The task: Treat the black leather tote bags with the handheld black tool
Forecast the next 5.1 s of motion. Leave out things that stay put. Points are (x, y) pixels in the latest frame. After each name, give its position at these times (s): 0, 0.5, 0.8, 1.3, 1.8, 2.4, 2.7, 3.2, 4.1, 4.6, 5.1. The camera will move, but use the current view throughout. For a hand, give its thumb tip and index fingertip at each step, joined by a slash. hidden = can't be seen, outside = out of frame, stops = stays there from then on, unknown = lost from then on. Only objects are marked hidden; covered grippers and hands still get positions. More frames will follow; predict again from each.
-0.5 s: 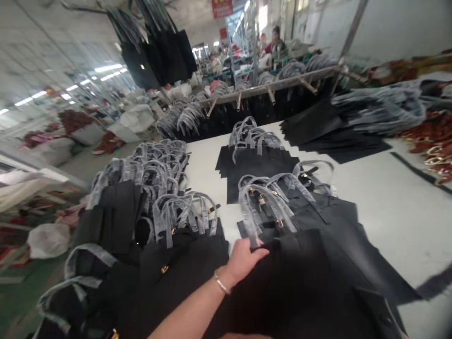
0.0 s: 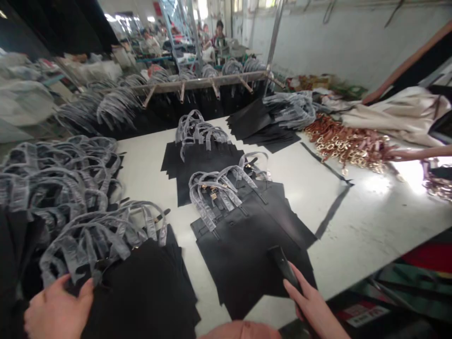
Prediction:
black handheld trimmer with hose: (285, 269) (304, 265) (316, 263) (333, 265) (356, 277) (350, 273) (346, 273) (344, 274) (335, 275) (330, 259) (342, 244)
black tote panel with wrapped handle: (194, 267) (156, 264) (156, 264) (156, 264) hidden hidden hidden hidden hidden hidden hidden
black tote panel with wrapped handle: (251, 259) (251, 259) (251, 259) (256, 247) (266, 244) (274, 243) (277, 243) (269, 242) (267, 240) (261, 236) (256, 238)

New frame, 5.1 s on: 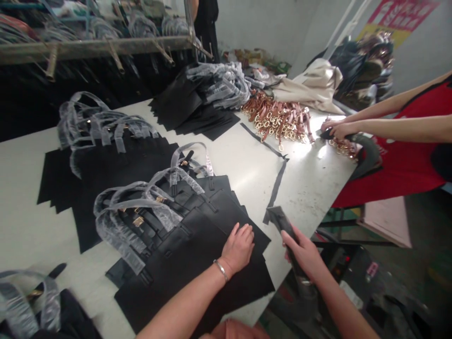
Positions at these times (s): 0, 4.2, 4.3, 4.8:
black handheld trimmer with hose: (285, 229) (172, 273) (161, 272) (158, 288)
black tote panel with wrapped handle: (191, 271) (182, 292) (188, 286) (167, 306)
left hand: (254, 244)/(256, 234) (199, 311)/(201, 288) (206, 303)/(208, 291) (140, 283)/(130, 278)
right hand: (281, 233)/(281, 223) (159, 281)/(173, 257) (146, 280)/(161, 254) (146, 308)/(166, 271)

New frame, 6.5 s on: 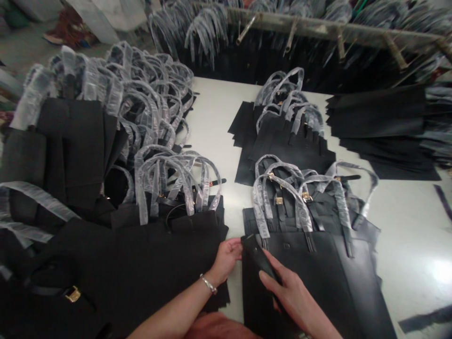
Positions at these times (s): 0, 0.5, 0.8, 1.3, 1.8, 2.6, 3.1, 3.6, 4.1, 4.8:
black handheld trimmer with hose: (261, 260) (261, 259) (269, 259) (263, 256) (263, 254) (268, 253) (291, 259) (302, 275) (308, 278) (329, 294)
black tote panel with wrapped handle: (297, 287) (295, 289) (296, 289) (296, 288) (298, 287) (301, 287) (311, 285) (301, 265) (305, 288) (313, 299)
left hand: (246, 244)/(249, 243) (249, 246)/(248, 246) (249, 246)/(249, 246) (250, 248)/(249, 251) (250, 246)/(249, 248) (254, 249)/(253, 249) (273, 217)/(279, 207) (275, 199)/(278, 200) (279, 247)/(278, 244) (301, 267)/(299, 259)
right hand: (260, 268)/(259, 249) (262, 267)/(260, 247) (271, 270)/(269, 248) (266, 263)/(264, 243) (267, 268)/(264, 246) (274, 270)/(270, 246) (293, 271)/(290, 249) (299, 291)/(301, 264) (316, 297)/(305, 266) (342, 310)/(318, 271)

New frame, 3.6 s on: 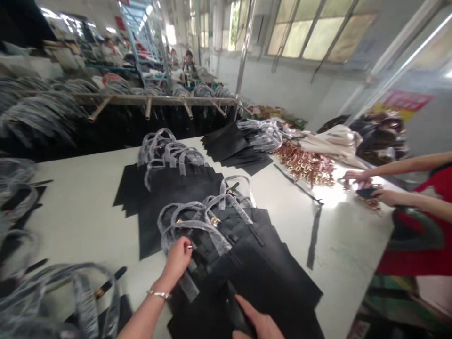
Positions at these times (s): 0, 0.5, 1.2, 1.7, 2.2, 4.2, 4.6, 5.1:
black handheld trimmer with hose: (237, 311) (233, 316) (244, 319) (241, 304) (248, 311) hidden hidden (259, 283)
black tote panel with wrapped handle: (237, 297) (241, 327) (245, 335) (246, 338) outside hidden hidden hidden
left hand: (189, 248)/(192, 247) (203, 306)/(204, 302) (222, 312)/(223, 300) (225, 311)/(226, 299) (227, 310)/(231, 300) unknown
right hand: (237, 338)/(235, 298) (240, 335)/(231, 302) (248, 332)/(237, 298) (251, 321)/(242, 289) (256, 330)/(244, 295) unknown

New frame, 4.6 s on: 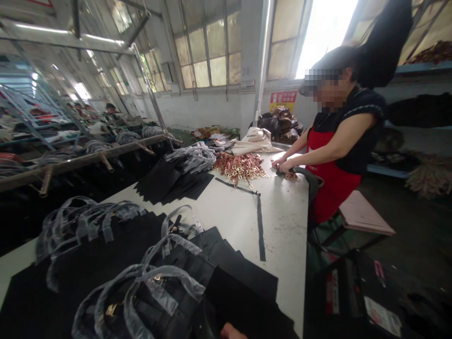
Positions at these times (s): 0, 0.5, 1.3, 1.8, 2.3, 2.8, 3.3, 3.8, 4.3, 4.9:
black handheld trimmer with hose: hidden (215, 318) (217, 329) (214, 331) outside outside outside (249, 319) (267, 306) outside

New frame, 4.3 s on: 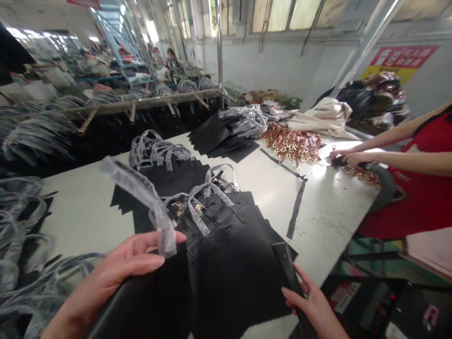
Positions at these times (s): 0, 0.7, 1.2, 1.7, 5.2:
black handheld trimmer with hose: (288, 269) (268, 297) (253, 293) hidden (204, 271)
black tote panel with wrapped handle: (226, 301) (209, 304) (209, 300) (229, 234) hidden
right hand: (282, 281)/(292, 263) (269, 317)/(266, 287) (248, 306)/(250, 284) (243, 230)/(240, 224) (199, 284)/(200, 262)

